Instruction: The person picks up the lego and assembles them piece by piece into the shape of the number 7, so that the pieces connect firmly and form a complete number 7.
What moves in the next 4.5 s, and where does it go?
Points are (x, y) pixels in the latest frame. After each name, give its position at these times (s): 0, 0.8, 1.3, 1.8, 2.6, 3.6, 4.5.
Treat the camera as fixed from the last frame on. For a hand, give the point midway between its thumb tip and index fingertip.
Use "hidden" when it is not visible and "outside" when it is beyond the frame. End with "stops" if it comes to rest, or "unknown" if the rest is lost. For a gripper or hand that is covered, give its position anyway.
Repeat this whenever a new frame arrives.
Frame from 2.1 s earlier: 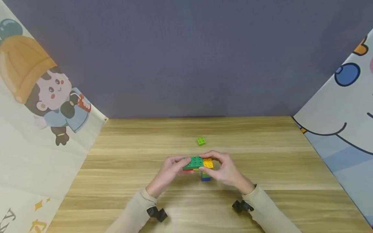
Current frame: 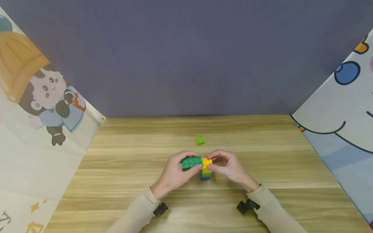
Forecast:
right hand: (209, 164) (210, 150) (208, 142) (204, 139) (202, 140) (201, 141) (200, 141)

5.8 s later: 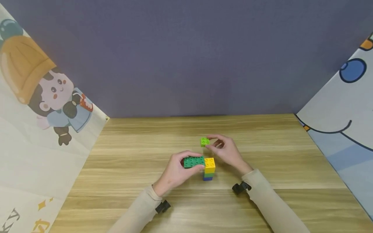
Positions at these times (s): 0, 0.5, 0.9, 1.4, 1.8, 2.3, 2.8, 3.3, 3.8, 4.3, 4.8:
small lime green lego brick: (205, 141) (206, 143) (207, 144) (209, 149) (209, 155) (210, 159) stops
left hand: (205, 163) (205, 163) (205, 163) (205, 163) (205, 163) (206, 163) (206, 163) (206, 163) (205, 163) (199, 164) (194, 165)
right hand: (208, 143) (209, 144) (212, 145) (213, 151) (213, 157) (214, 161) stops

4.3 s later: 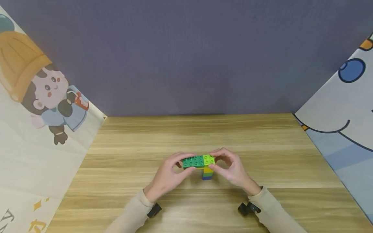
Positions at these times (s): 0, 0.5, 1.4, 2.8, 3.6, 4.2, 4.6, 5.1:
multicolored 7-shaped lego assembly: (205, 167) (205, 167) (204, 166) (205, 162) (205, 157) (205, 152) stops
small lime green lego brick: (209, 160) (209, 160) (207, 159) (207, 153) (204, 145) (205, 140) stops
left hand: (197, 164) (193, 165) (192, 165) (190, 158) (188, 151) (189, 144) stops

